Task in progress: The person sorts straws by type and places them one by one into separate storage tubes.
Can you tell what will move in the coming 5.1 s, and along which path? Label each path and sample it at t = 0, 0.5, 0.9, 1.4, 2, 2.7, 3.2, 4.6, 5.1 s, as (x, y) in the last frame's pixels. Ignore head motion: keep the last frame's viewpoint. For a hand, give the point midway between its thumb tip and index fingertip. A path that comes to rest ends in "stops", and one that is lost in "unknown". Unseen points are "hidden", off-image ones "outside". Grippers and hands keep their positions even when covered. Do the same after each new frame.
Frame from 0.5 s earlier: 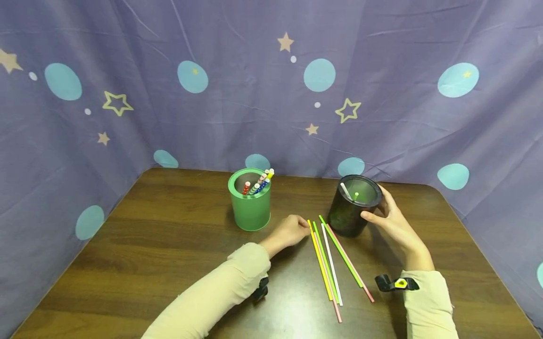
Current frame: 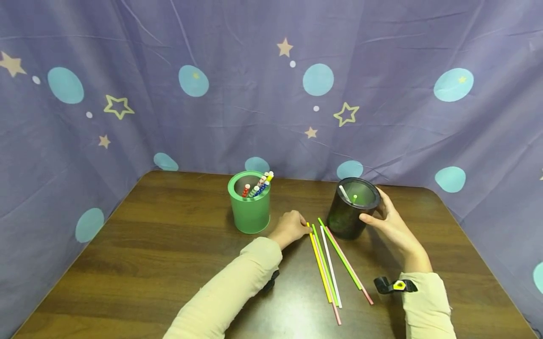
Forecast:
yellow straw: (318, 263) (308, 262) (284, 256) (285, 258) (290, 260) (292, 249) (314, 217) (341, 183) (347, 189)
left hand: (303, 228) (299, 231) (293, 231) (294, 231) (293, 229) (297, 211) (301, 181) (322, 165) (335, 175)

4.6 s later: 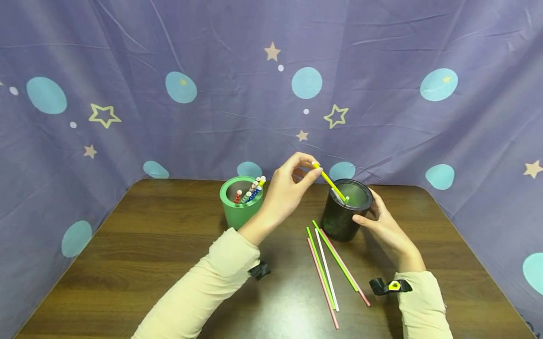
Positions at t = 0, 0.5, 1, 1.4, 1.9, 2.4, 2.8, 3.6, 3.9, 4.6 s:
yellow straw: (333, 186) (339, 190) (344, 195) (339, 196) stops
pink straw: (322, 282) (322, 282) (322, 282) (322, 282) (322, 282) (322, 282) (322, 282) (325, 284) (326, 287) (295, 279)
left hand: (313, 168) (327, 177) (333, 186) (333, 187) (318, 193) (312, 219) (304, 235) (304, 245) (304, 246) (300, 242)

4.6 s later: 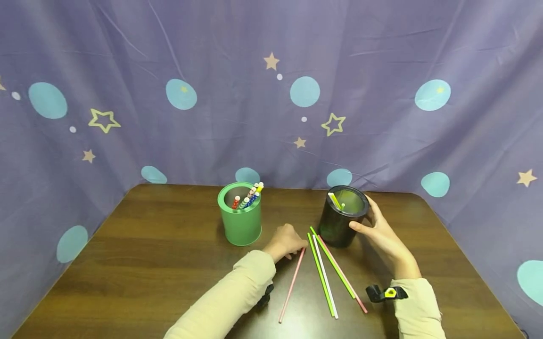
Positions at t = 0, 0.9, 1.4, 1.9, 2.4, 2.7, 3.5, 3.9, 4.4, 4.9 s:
pink straw: (292, 284) (301, 260) (315, 227) (327, 193) (332, 185) (331, 187) (333, 198) (346, 207) stops
left hand: (297, 247) (299, 222) (307, 189) (314, 166) (314, 166) (315, 171) (320, 183) (315, 188) (310, 208) (307, 230)

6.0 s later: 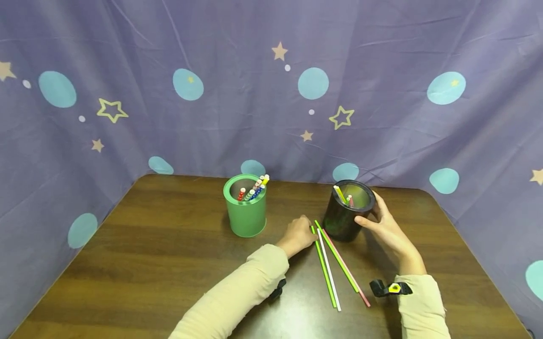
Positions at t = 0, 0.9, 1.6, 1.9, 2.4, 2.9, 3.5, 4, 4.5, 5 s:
green straw: (323, 266) (305, 265) (301, 249) (304, 237) (318, 213) (328, 180) (337, 186) (340, 185) (337, 185) (339, 192)
left hand: (307, 233) (302, 237) (299, 215) (298, 203) (300, 182) (300, 166) (312, 174) (318, 172) (319, 172) (325, 177)

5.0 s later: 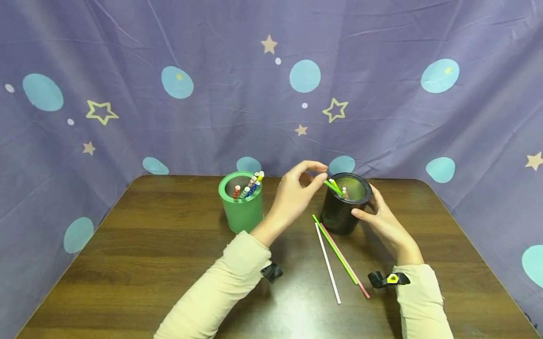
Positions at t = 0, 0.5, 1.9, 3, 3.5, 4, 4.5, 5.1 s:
white straw: (327, 263) (327, 263) (301, 262) (306, 247) (315, 219) (320, 194) (329, 176) (339, 178)
left hand: (319, 172) (312, 192) (308, 234) (305, 208) (301, 186) (301, 165) (304, 154) (322, 161)

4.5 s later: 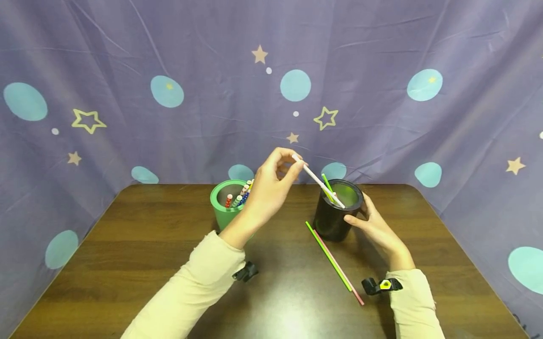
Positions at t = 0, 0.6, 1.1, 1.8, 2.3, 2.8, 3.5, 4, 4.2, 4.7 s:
white straw: (321, 183) (331, 185) (333, 190) (335, 197) stops
green straw: (328, 256) (328, 256) (328, 256) (328, 256) (328, 256) (328, 256) (322, 256) (304, 257) (306, 258) (297, 254)
left hand: (296, 162) (314, 168) (321, 176) (315, 184) (309, 207) (306, 226) (304, 231) stops

